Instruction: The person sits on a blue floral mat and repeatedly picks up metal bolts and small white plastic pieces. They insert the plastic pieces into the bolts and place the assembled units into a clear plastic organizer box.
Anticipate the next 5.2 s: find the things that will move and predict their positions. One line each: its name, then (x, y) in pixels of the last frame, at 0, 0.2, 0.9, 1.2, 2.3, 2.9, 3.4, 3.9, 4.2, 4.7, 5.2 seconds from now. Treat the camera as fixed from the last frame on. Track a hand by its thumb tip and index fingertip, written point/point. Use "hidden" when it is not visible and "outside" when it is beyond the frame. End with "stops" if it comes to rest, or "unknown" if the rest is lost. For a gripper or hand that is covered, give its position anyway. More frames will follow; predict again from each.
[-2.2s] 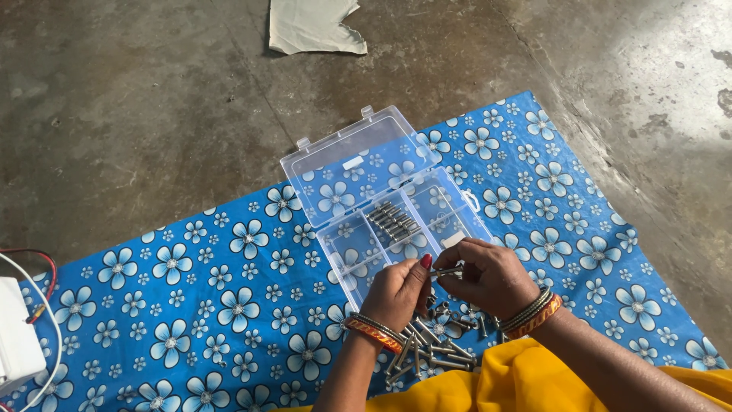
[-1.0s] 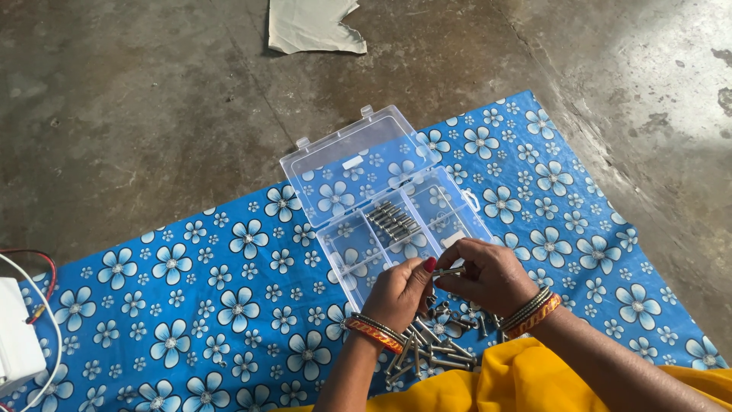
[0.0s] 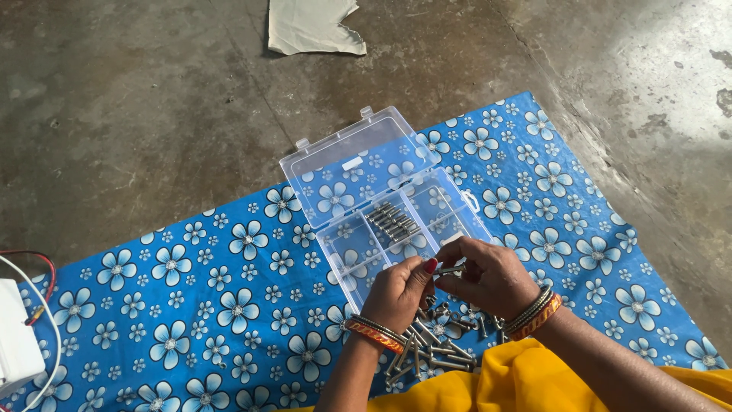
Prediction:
steel bolt with nut: (448, 270) (450, 270) (440, 264) (438, 262) (444, 263) (431, 273) (432, 267) stops
left hand: (432, 264)/(435, 281) (433, 264)/(433, 285) (425, 256)/(425, 284) (423, 255)/(427, 280) (432, 265)/(438, 287) (426, 260)/(424, 261) (420, 264)/(425, 256) stops
right hand: (440, 286)/(442, 261) (442, 282)/(443, 265) (442, 287)/(441, 254) (448, 270)/(448, 253) (443, 271)/(434, 271) (434, 288)/(428, 272) (440, 276)/(437, 265) (442, 269)/(438, 263) (441, 270)/(435, 272) (436, 278)/(437, 263) (437, 279)/(441, 264)

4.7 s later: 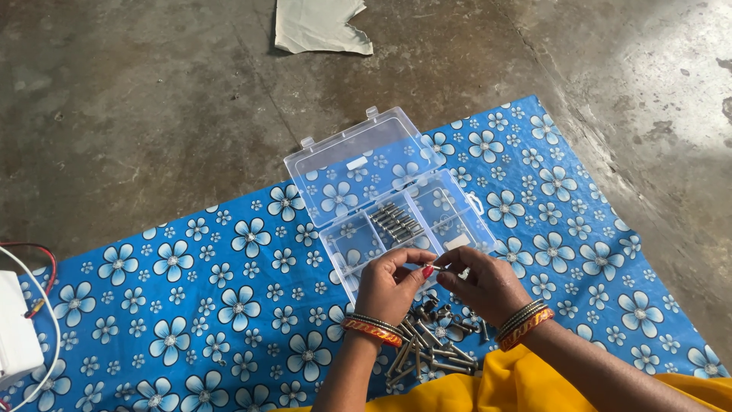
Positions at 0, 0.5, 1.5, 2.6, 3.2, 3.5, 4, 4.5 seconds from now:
right hand: (441, 281)/(441, 266) (442, 281)/(445, 267) (444, 282)/(443, 270) (443, 283)/(439, 260) (451, 267)/(446, 267) (455, 258)/(448, 269) (448, 271)/(445, 259) (453, 265)/(449, 264)

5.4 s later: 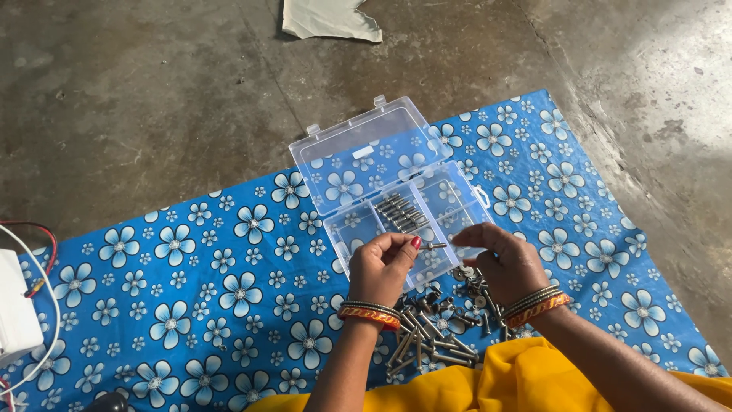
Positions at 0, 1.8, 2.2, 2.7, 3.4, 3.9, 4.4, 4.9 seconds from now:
right hand: (480, 249)/(460, 238) (486, 234)/(470, 252) (483, 232)/(472, 245) (478, 236)/(465, 217) (482, 232)/(482, 207) (495, 247)/(484, 250) (467, 253)/(465, 235) (478, 267)/(452, 240)

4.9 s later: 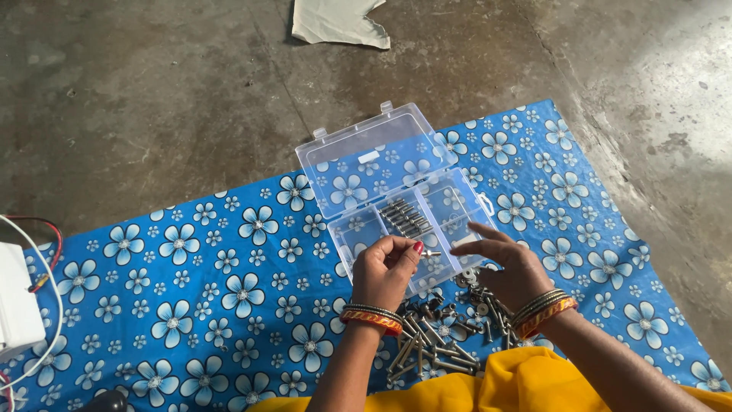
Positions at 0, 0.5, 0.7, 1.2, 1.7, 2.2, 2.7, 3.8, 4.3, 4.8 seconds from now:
steel bolt with nut: (427, 253) (424, 254) (425, 253) (441, 263) (447, 259) stops
left hand: (419, 247)/(418, 250) (418, 247)/(417, 250) (418, 247)/(418, 250) (434, 256)/(433, 259) (434, 256)/(434, 254) (437, 261)/(438, 258) (433, 258)/(434, 257) (435, 254)/(431, 265) (436, 255)/(431, 262) (437, 259)/(433, 276)
right hand: (482, 275)/(456, 246) (500, 249)/(498, 257) (489, 250)/(480, 249) (454, 274)/(449, 257) (458, 268)/(455, 258) (453, 275)/(452, 257) (457, 272)/(454, 259) (462, 260)/(460, 264) (465, 258)/(463, 261) (463, 260)/(457, 253)

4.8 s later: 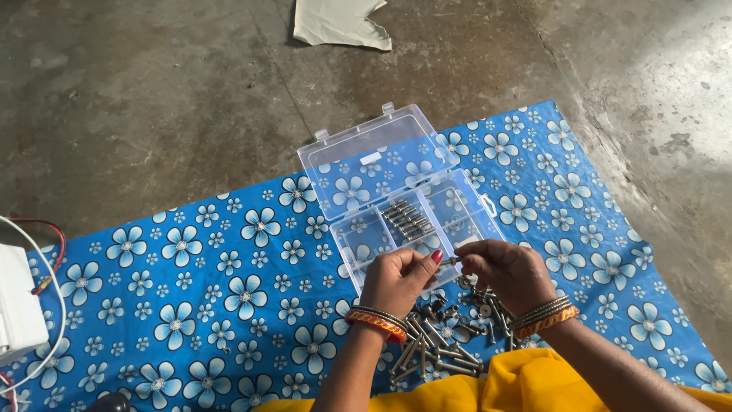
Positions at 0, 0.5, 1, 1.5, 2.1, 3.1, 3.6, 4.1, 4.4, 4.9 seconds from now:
steel bolt with nut: (451, 261) (454, 266) (450, 249) (422, 228) (418, 229) stops
left hand: (439, 258)/(435, 275) (444, 271)/(437, 281) (385, 227)/(384, 225) (418, 239)/(421, 237) (406, 235)/(399, 223) (404, 229)/(401, 223) (404, 230)/(403, 227) (410, 243)/(410, 238) (411, 245)/(411, 240) (415, 248)/(416, 244)
right hand: (466, 259)/(459, 253) (463, 271)/(459, 258) (465, 258)/(464, 253) (444, 227)/(440, 221) (434, 237)/(435, 233) (435, 213)/(448, 218) (488, 228)/(479, 221) (469, 285)/(460, 278) (446, 324)/(441, 321) (434, 336)/(433, 323)

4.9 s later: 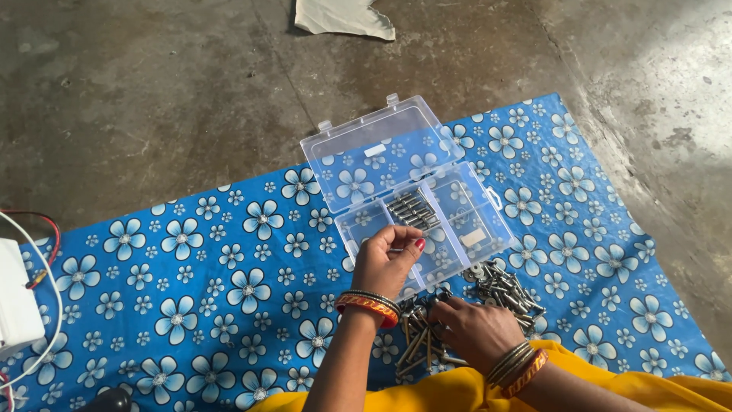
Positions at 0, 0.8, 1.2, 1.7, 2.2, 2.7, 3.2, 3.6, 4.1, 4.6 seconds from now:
long steel bolt: hidden (454, 268) (448, 249) (452, 257) (451, 261) (450, 253) (457, 258) (449, 249) (453, 251) (454, 253)
left hand: (421, 243)/(422, 239) (444, 273)/(448, 265) (433, 253)/(435, 249) (439, 258)/(437, 252) (439, 259)/(437, 251) (435, 249)/(438, 246) (440, 253)/(443, 249) (436, 249)/(438, 243) (437, 252)/(439, 246) (434, 246)/(442, 250)
right hand: (439, 332)/(436, 318) (466, 267)/(467, 261) (466, 289)/(469, 287) (464, 299)/(476, 298) (469, 307)/(479, 299) (456, 281)/(463, 273) (455, 280)/(463, 268) (466, 263)/(466, 258) (470, 251)/(465, 247) (472, 253)/(467, 246)

